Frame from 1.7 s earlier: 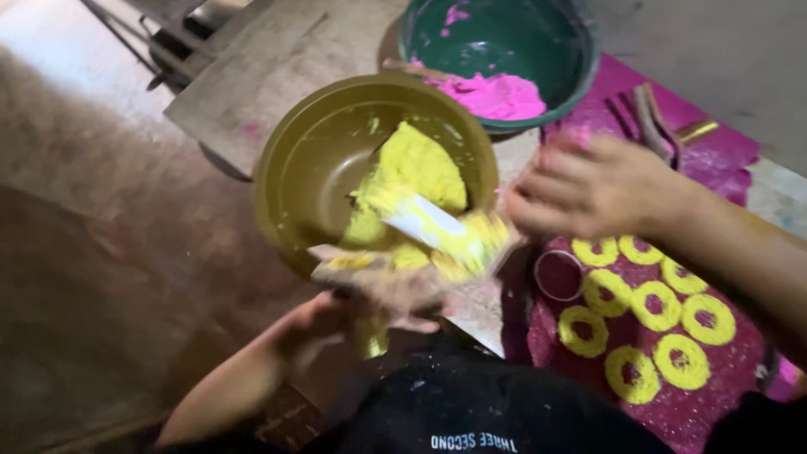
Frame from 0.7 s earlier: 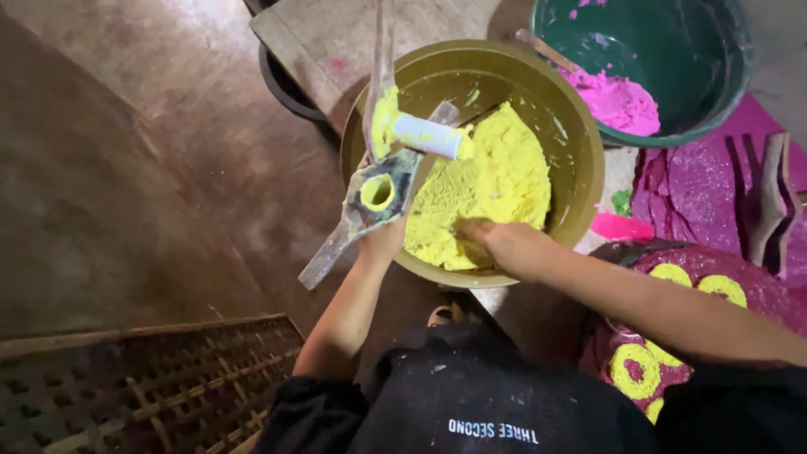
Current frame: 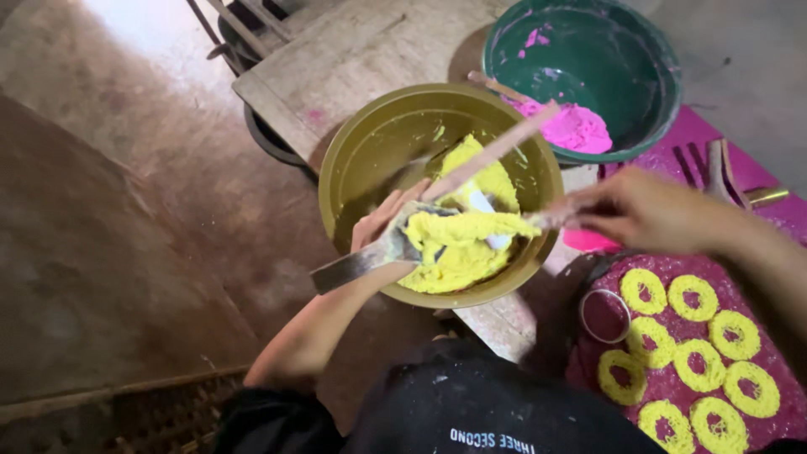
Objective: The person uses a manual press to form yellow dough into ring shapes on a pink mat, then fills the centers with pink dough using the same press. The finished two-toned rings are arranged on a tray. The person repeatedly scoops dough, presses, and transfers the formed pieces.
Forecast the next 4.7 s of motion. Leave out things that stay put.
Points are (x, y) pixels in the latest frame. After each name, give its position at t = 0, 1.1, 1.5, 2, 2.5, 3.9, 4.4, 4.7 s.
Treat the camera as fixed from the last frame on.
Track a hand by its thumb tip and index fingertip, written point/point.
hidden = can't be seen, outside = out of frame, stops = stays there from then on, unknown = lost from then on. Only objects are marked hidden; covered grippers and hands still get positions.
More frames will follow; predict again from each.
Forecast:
wooden hand press with brass barrel and yellow dough: (414, 231) (428, 232) (376, 206) (415, 195) (354, 159) (766, 425) (761, 416) (679, 398)
wooden spatula coated in yellow dough: (517, 224) (507, 241) (510, 216) (502, 216) (488, 240) (462, 208) stops
round black tray with pink mat and dough rings: (681, 353) (681, 353) (681, 353) (681, 353) (681, 353) (685, 384) (677, 366) (726, 378)
left hand: (419, 242)/(410, 192) (432, 237)/(430, 187) (407, 203)/(396, 168) (428, 198)/(387, 138) (386, 175)/(375, 146) (619, 296)/(637, 267) (554, 337)/(556, 309) (595, 290)/(611, 270)
right hand: (572, 225)/(549, 217) (554, 269)/(536, 250) (562, 247)/(538, 217) (514, 241)/(501, 214) (505, 259)/(491, 227) outside/(738, 449) outside/(747, 448) outside/(684, 453)

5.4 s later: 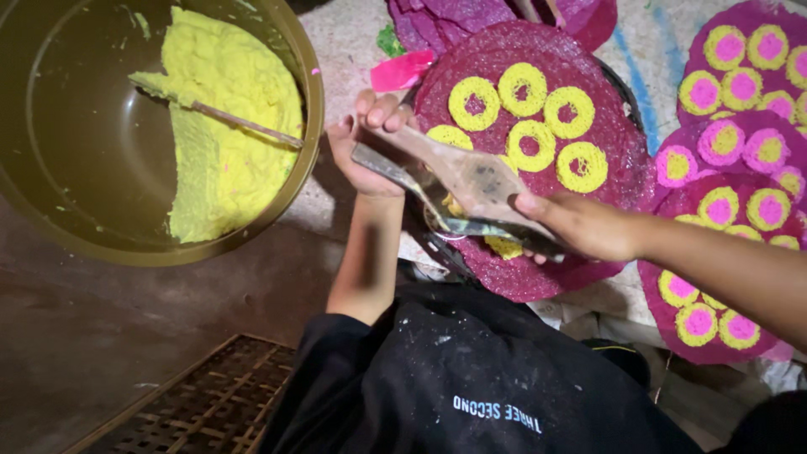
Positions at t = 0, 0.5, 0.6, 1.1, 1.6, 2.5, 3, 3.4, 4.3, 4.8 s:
wooden hand press with brass barrel and yellow dough: (473, 192) (481, 178) (474, 178) (533, 198) (634, 222) (413, 36) (366, 41) stops
wooden hand press with brass barrel and pink dough: (540, 10) (540, 10) (540, 10) (540, 10) (540, 10) (540, 10) (540, 10) outside (500, 156) (473, 149)
thin white ring mold: (446, 221) (446, 221) (446, 221) (446, 221) (457, 221) (332, 228) (340, 203) (343, 196) (341, 210) (341, 210)
left hand: (341, 126)/(363, 115) (359, 111)/(384, 104) (345, 106)/(372, 103) (424, 150)/(442, 123) (465, 246)/(438, 180) (359, 246)/(309, 198) (361, 228)/(322, 172) (365, 223)/(333, 172) (385, 35)/(407, 63) (397, 59)/(405, 88)
right hand: (519, 194)/(524, 248) (520, 195)/(525, 217) (509, 198)/(511, 211) (604, 209)/(592, 258) (710, 283)/(599, 256) (457, 80)/(473, 43) (409, 39)/outside outside (533, 156)/(534, 203) (507, 152)/(512, 171)

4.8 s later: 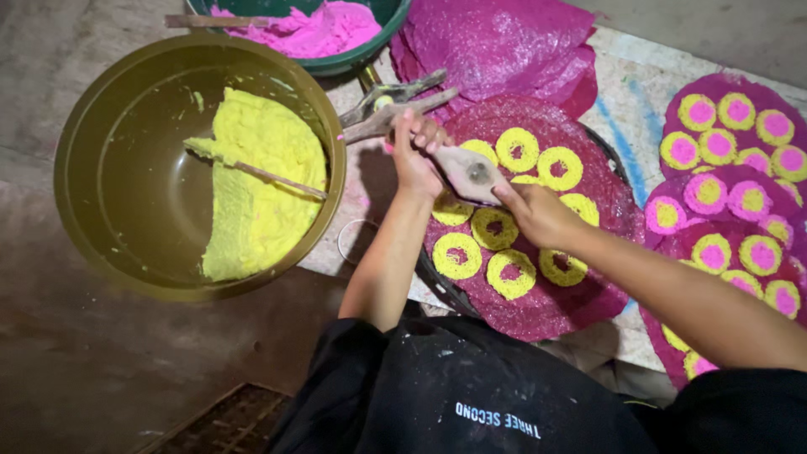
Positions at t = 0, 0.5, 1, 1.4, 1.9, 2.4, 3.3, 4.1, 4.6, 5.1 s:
wooden hand press with brass barrel and pink dough: (469, 174) (481, 203) (478, 220) (486, 209) (534, 189) outside outside (56, 102) (84, 100) outside
wooden spatula coated in pink dough: (221, 21) (221, 21) (221, 21) (221, 21) (221, 21) (221, 21) (221, 21) (229, 21) outside (353, 45)
left hand: (409, 113)/(416, 135) (408, 136)/(415, 158) (413, 158)/(418, 179) (433, 162)/(445, 163) (431, 259)/(435, 209) outside/(498, 442) outside/(59, 117) (148, 157)/(148, 143) (147, 151)/(144, 140) outside
right hand: (501, 185)/(507, 203) (517, 214)/(519, 239) (512, 227)/(517, 242) (517, 219)/(513, 229) (554, 211)/(540, 220) (544, 421)/(525, 368) outside (215, 3)/(237, 21) outside (381, 51)/(378, 58)

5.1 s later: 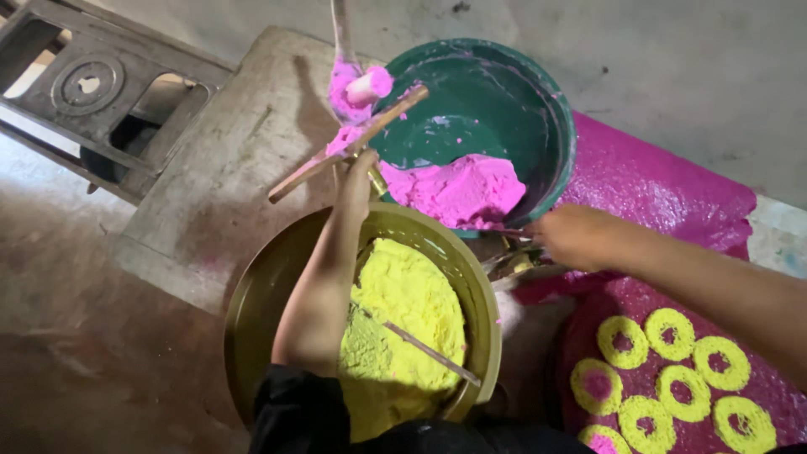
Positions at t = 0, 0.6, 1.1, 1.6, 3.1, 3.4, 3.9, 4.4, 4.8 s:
wooden hand press with brass barrel and pink dough: (353, 132) (349, 122) (352, 121) (341, 121) (317, 316) (323, 296) (375, 372) (379, 364) (351, 368)
wooden spatula coated in pink dough: (511, 231) (450, 179) (449, 178) (468, 194) (425, 326) (404, 339) (425, 373) (410, 375) (410, 368)
left hand: (374, 152)/(367, 148) (368, 147)/(365, 146) (372, 145)/(367, 144) (361, 144)/(361, 143) (339, 307)/(332, 294) (335, 306)/(317, 278) (407, 377)/(409, 338) (407, 377)/(411, 353) (383, 368)/(369, 353)
right hand: (542, 245)/(533, 243) (466, 197)/(446, 190) (462, 213)/(459, 186) (469, 202)/(453, 187) (450, 369)/(424, 334) (440, 381)/(419, 348) (436, 416)/(429, 396) (442, 407)/(439, 391) (463, 411)/(455, 390)

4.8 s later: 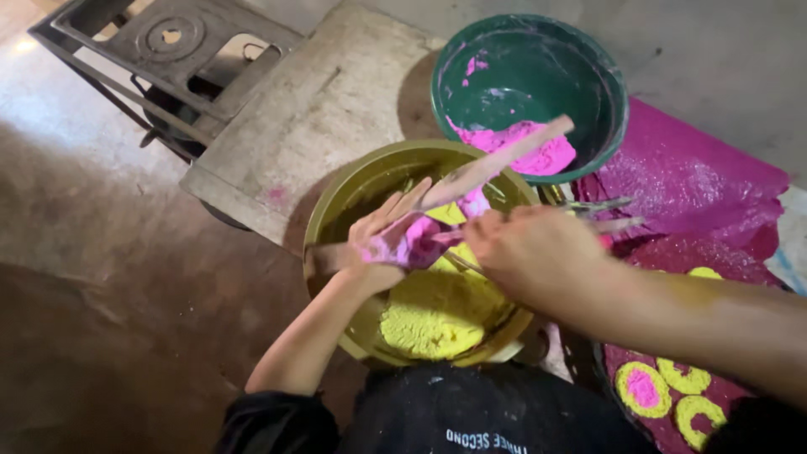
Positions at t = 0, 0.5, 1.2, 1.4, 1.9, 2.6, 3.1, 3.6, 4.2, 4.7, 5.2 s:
wooden hand press with brass barrel and pink dough: (406, 237) (383, 209) (372, 159) (335, 154) (501, 255) (706, 401) outside (754, 453) (766, 434) (719, 388) (738, 343)
wooden spatula coated in pink dough: (456, 235) (435, 198) (421, 217) (510, 124) (528, 155) stops
left hand: (430, 244)/(423, 222) (397, 191)/(391, 175) (383, 178)/(331, 138) (359, 174)/(352, 159) (489, 297)/(498, 264) (653, 427)/(675, 387) (727, 362)/(777, 348) (666, 322)/(690, 328) (688, 309)/(714, 309) (645, 276)/(664, 284) (659, 240)/(680, 238)
right hand: (501, 251)/(496, 238) (479, 229)/(458, 189) (459, 240)/(445, 216) (532, 150)/(521, 136) (622, 234)/(653, 131) outside/(706, 390) outside outside outside (767, 437)/outside (793, 388)/(724, 389)

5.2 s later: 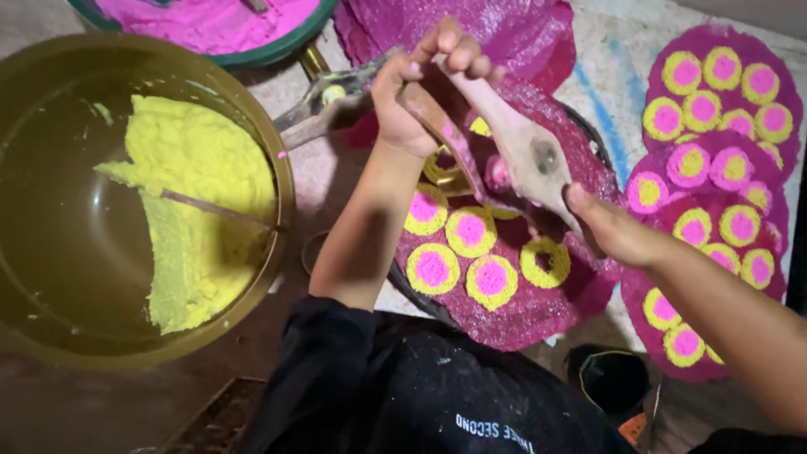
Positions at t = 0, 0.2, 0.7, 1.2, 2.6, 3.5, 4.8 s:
wooden hand press with brass barrel and pink dough: (523, 164) (500, 139) (475, 128) (624, 217) (494, 238) (480, 243) (548, 216)
left hand: (416, 70)/(438, 58) (397, 44)/(414, 47) (378, 21)/(398, 33) (370, 231)/(358, 201) (361, 157)/(423, 145) (360, 154)/(395, 177) (467, 248)/(476, 204)
right hand: (576, 189)/(533, 202) (537, 164)/(528, 186) (508, 154)/(506, 178) (675, 282)/(580, 241) (536, 237)/(512, 276) (525, 256)/(506, 290) (595, 251)/(566, 269)

